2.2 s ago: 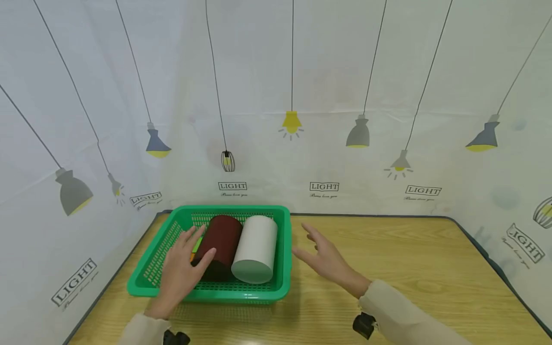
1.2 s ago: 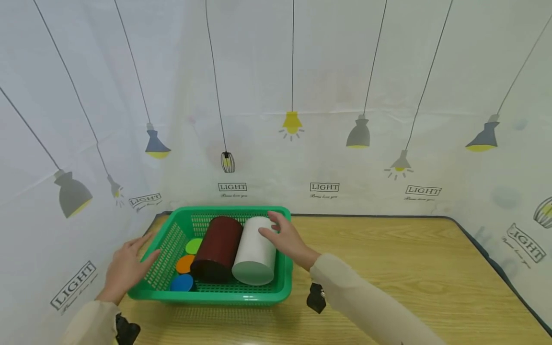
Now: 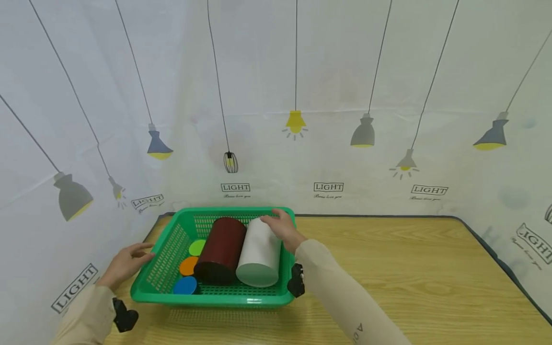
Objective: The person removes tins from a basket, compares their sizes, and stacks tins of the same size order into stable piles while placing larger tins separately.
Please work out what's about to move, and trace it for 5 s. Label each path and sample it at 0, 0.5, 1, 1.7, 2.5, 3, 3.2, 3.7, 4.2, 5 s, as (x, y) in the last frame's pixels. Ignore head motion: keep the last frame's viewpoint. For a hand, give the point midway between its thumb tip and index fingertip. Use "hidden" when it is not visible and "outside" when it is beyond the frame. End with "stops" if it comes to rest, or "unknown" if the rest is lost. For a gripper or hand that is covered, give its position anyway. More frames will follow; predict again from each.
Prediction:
right hand: (268, 210) (270, 211) (267, 215) (265, 224) (269, 227) (267, 227) (268, 227) (265, 229) (266, 229) (264, 220)

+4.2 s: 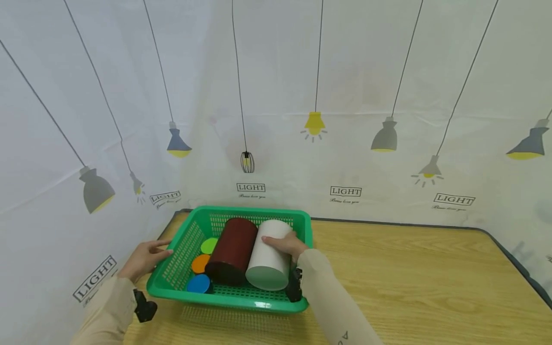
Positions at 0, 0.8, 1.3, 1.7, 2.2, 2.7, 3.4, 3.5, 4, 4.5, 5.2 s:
large white tin: (270, 255) (273, 244) (277, 235) (276, 230) (277, 234) (293, 228) (355, 226) (365, 228) (402, 237) (422, 242) (426, 243)
right hand: (281, 231) (278, 222) (281, 213) (287, 208) (289, 211) (310, 208) (370, 209) (380, 211) (413, 219) (432, 228) (433, 228)

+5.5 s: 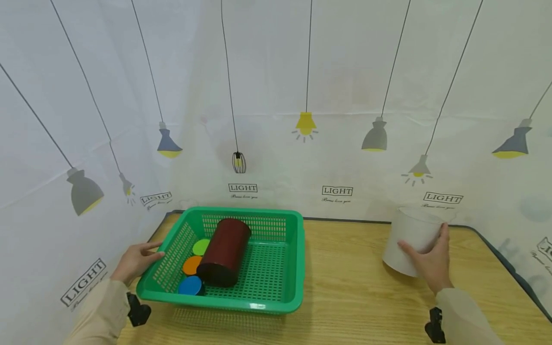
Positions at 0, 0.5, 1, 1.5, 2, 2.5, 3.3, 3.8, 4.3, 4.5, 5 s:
right hand: (418, 228) (413, 229) (414, 235) (416, 236) (411, 251) (358, 237) (266, 219) (245, 222) (235, 228) (233, 229) (241, 230)

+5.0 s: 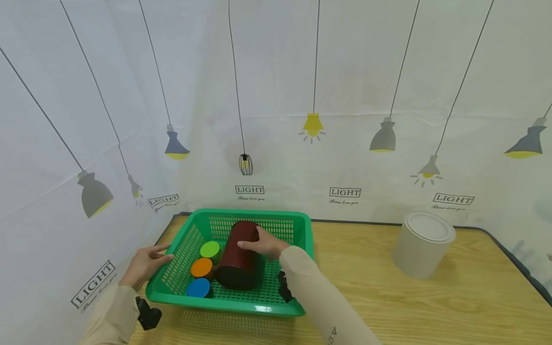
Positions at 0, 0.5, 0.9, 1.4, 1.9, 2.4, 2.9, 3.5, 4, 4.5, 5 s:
large dark red tin: (240, 255) (249, 255) (256, 256) (259, 256) (262, 256) (262, 252) (266, 233) (279, 233) (311, 231) (359, 247) (403, 274)
right hand: (248, 232) (253, 238) (261, 232) (265, 236) (266, 239) (262, 233) (272, 213) (288, 211) (322, 210) (372, 223) (416, 249)

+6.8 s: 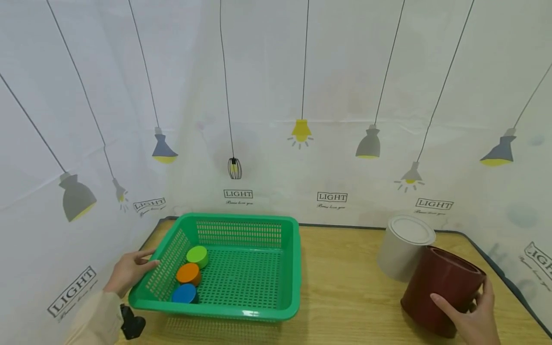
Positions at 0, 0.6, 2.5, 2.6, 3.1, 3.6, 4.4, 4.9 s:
right hand: (453, 273) (436, 276) (406, 310) (400, 306) (358, 273) (311, 245) (244, 222) (225, 224)

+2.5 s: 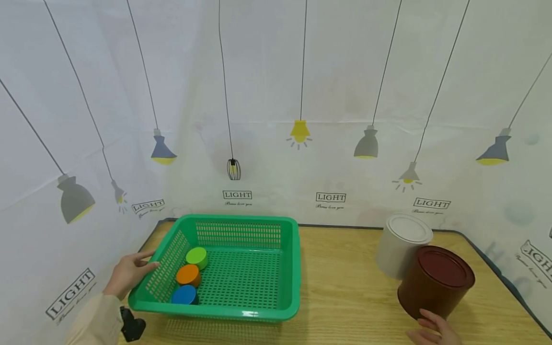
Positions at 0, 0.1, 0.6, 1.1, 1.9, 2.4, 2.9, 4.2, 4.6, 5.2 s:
right hand: (405, 309) (399, 304) (357, 272) (311, 245) (244, 222) (225, 224) (217, 232) (206, 250) stops

